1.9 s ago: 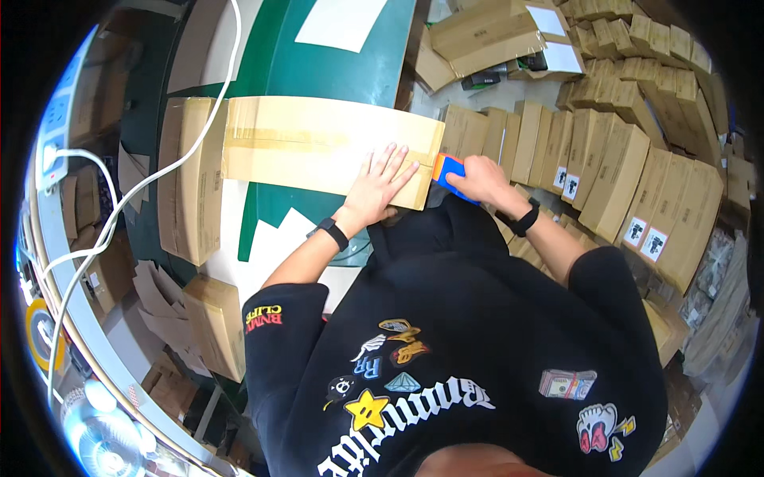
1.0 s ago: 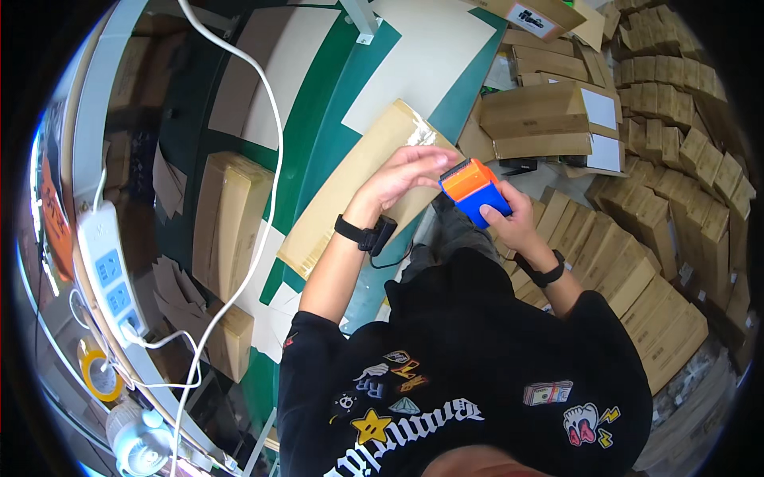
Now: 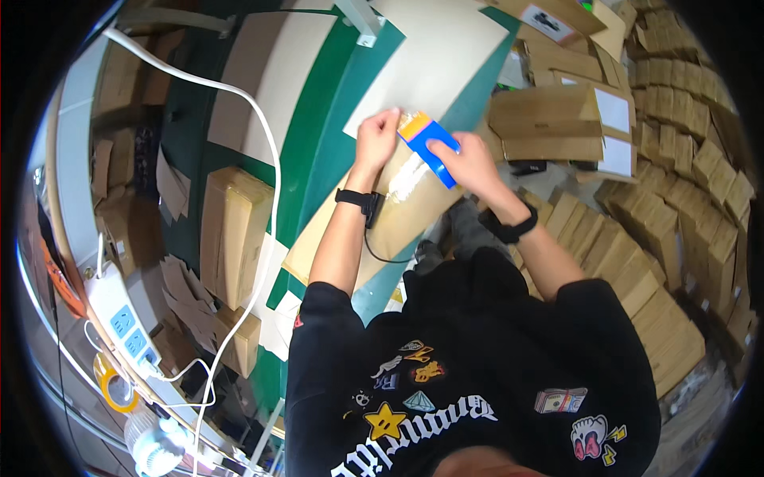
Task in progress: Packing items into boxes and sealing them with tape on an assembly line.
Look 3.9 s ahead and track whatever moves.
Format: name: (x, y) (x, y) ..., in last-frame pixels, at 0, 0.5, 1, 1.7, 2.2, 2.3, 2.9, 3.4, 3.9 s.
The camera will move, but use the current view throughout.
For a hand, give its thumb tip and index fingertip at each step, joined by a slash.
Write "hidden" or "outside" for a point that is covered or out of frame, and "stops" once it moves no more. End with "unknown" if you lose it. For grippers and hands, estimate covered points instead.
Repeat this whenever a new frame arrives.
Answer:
long brown cardboard box: (382, 209) (391, 197) (378, 195) (365, 248) (365, 248) (365, 248) (365, 248) (377, 221) (367, 245)
blue and orange tape dispenser: (430, 145) (500, 212) (489, 180) (381, 366) (360, 328) (358, 328) (346, 327) (350, 314) (400, 331)
left hand: (398, 112)/(398, 111) (397, 109)/(396, 112) (312, 218)/(310, 223) (349, 364)/(364, 349) (337, 315)/(354, 310) (335, 308)/(356, 307) (303, 263)/(313, 264) (318, 252)/(325, 247) (317, 272)/(314, 266)
right hand: (431, 140)/(447, 152) (503, 215)/(510, 222) (478, 183)/(493, 179) (394, 374)/(396, 359) (359, 336)/(373, 325) (357, 338)/(370, 325) (348, 336)/(362, 328) (349, 319)/(364, 314) (402, 337)/(417, 332)

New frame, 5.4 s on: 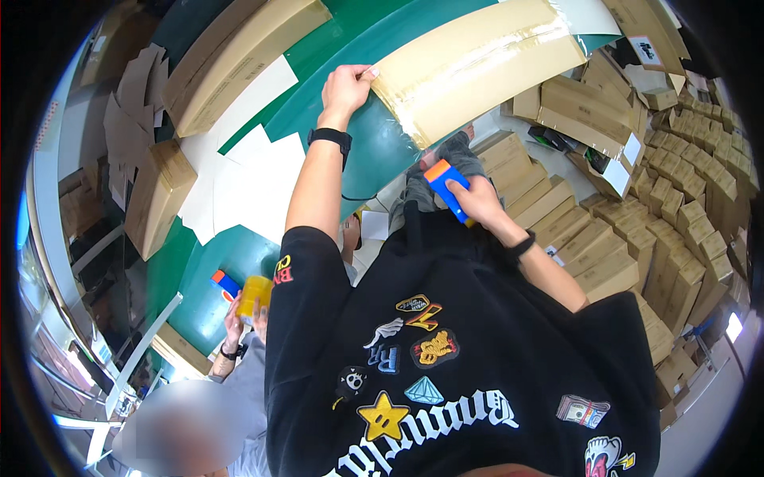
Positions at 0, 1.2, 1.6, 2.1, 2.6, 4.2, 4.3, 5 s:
long brown cardboard box: (477, 66) (459, 62) (466, 77) (446, 60) (476, 58) outside stops
blue and orange tape dispenser: (449, 187) (540, 51) (558, 47) (590, 63) (555, 31) stops
long brown cardboard box: (645, 33) (645, 33) (645, 33) (645, 33) (645, 33) (645, 33) (640, 26) (588, 59)
left hand: (375, 70)/(369, 68) (361, 128)/(370, 137) (385, 156)/(398, 148) (344, 90)/(319, 97) (531, 19)/(509, 13) outside outside outside
right hand: (449, 183)/(459, 199) (557, 43)/(543, 49) (573, 41)/(562, 51) (592, 64)/(594, 70) (567, 64)/(544, 68) (608, 37)/(604, 32) (646, 92)/(640, 85) (604, 144)/(594, 132)

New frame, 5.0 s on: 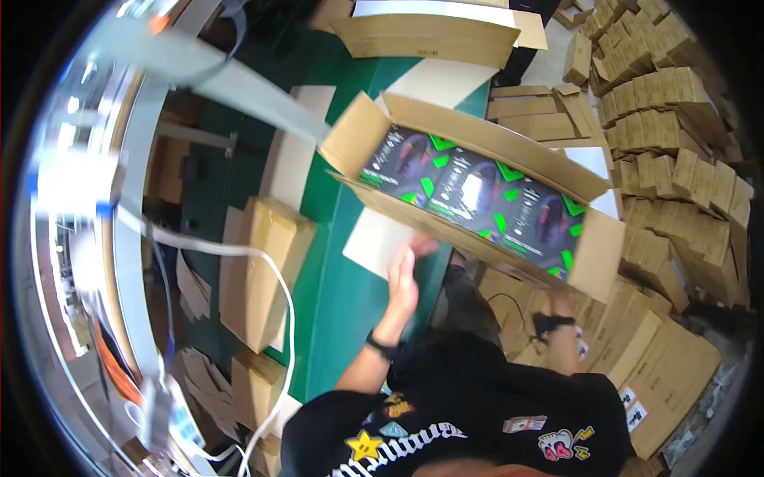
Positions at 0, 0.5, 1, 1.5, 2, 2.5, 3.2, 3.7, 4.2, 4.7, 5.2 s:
blue and orange tape dispenser: (428, 201) (428, 201) (428, 201) (428, 201) (428, 201) (436, 301) (355, 455) (347, 423) (331, 428) (303, 367) (296, 372)
long brown cardboard box: (472, 197) (443, 187) (383, 361) (379, 371) (376, 366) (376, 366) (376, 366) (374, 372) (373, 376) (373, 382) (367, 382)
thin cardboard liner sheet: (382, 238) (382, 238) (382, 238) (406, 202) (403, 200) (449, 303) (359, 403) (370, 381) (367, 385) (371, 386) hidden
left hand: (351, 225)/(381, 214) (284, 195)/(300, 175) (342, 431)/(338, 421) (321, 416)/(321, 413) (440, 246)/(407, 237) (418, 332)/(408, 308) (357, 455)/(356, 442) (354, 430)/(353, 421) (330, 433)/(328, 423) (302, 379)/(304, 369) (296, 385)/(290, 386)
right hand: (539, 268)/(527, 257) (511, 245)/(498, 237) (436, 298)/(426, 293) (454, 164)/(465, 136) (461, 141)/(468, 129) (540, 262)/(528, 247) (354, 417)/(355, 399) (394, 355)/(392, 348) (412, 322)/(390, 311) (445, 397)/(425, 368) (424, 370)/(412, 352)

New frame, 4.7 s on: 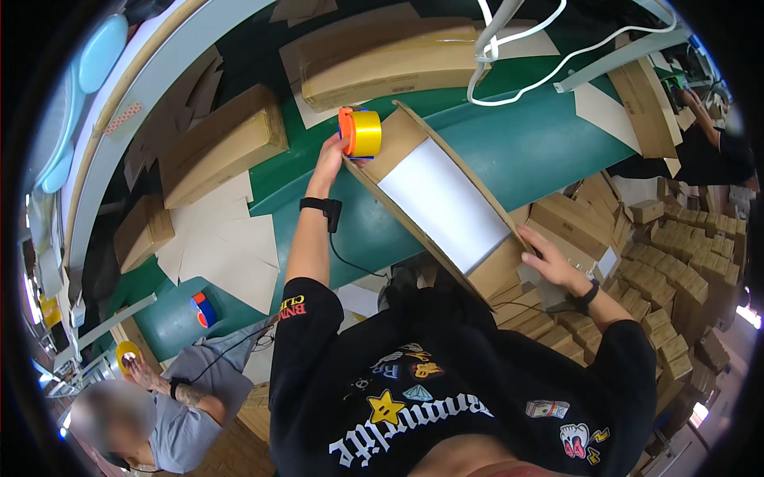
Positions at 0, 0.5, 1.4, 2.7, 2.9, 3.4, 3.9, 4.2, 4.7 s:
blue and orange tape dispenser: (359, 132) (371, 122) (426, 145) (415, 143) (408, 136) (439, 172) (441, 175) (439, 174) (532, 292)
long brown cardboard box: (442, 205) (444, 198) (444, 194) (444, 194) (444, 194) (444, 194) (440, 191) (458, 196) (452, 203)
left hand: (351, 138)/(360, 134) (365, 129)/(352, 124) (420, 149)/(400, 127) (389, 120)/(402, 127) (391, 123)/(400, 125) (363, 99)/(363, 101) (368, 137)/(362, 140) (392, 111)/(385, 118) (380, 100)/(362, 115)
right hand: (523, 266)/(519, 230) (486, 238)/(492, 215) (433, 146)/(421, 136) (417, 165)/(430, 140) (411, 158)/(421, 120) (445, 193)/(451, 157) (447, 197)/(454, 161) (445, 198)/(453, 161) (530, 311)/(541, 281)

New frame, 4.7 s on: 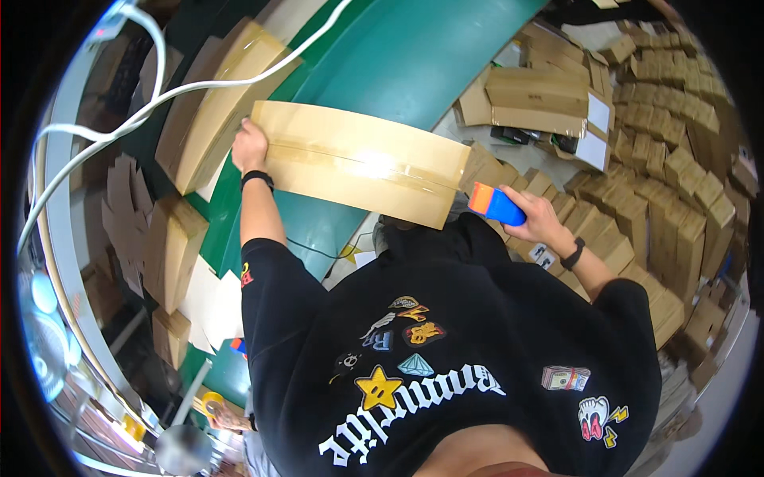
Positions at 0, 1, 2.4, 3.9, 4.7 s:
blue and orange tape dispenser: (497, 204) (489, 169) (433, 38) (516, 136) (301, 223)
long brown cardboard box: (358, 162) (364, 141) (369, 71) (344, 101) (308, 128)
left hand: (245, 118)/(249, 135) (430, 187)/(465, 158) (401, 13)/(398, 21) (459, 80)/(467, 57) (241, 148)/(245, 147)
right hand: (508, 224)/(503, 187) (488, 191)/(501, 164) (437, 55)/(450, 32) (514, 147)/(527, 132) (306, 245)/(311, 200)

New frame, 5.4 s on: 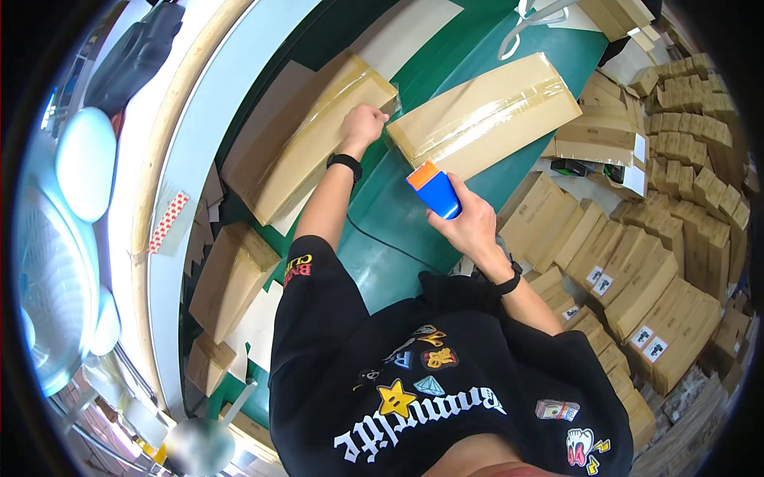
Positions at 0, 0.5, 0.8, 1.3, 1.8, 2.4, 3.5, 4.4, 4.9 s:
blue and orange tape dispenser: (434, 191) (438, 197) (446, 219) (449, 222) (503, 229) (543, 189) outside (486, 114) (495, 117)
long brown cardboard box: (483, 116) (483, 116) (496, 127) (488, 129) (485, 126) (486, 122) (421, 30) (395, 35) (395, 35)
long brown cardboard box with white liner: (621, 17) (621, 17) (621, 17) (621, 17) (621, 17) (621, 17) (621, 17) outside (610, 42)
left hand: (389, 117)/(381, 120) (375, 121)/(366, 118) (402, 138)/(387, 134) (390, 148)/(384, 133) (404, 143)/(394, 131) (418, 193)/(431, 193) (359, 82)/(350, 90) (487, 114)/(481, 114) (494, 122)/(489, 115)
right hand: (436, 212)/(451, 176) (440, 217)/(453, 181) (451, 242)/(462, 207) (448, 239)/(461, 214) (502, 236)/(514, 217) (544, 191)/(550, 171) outside (633, 49)/(629, 49) (541, 90)/(531, 91)

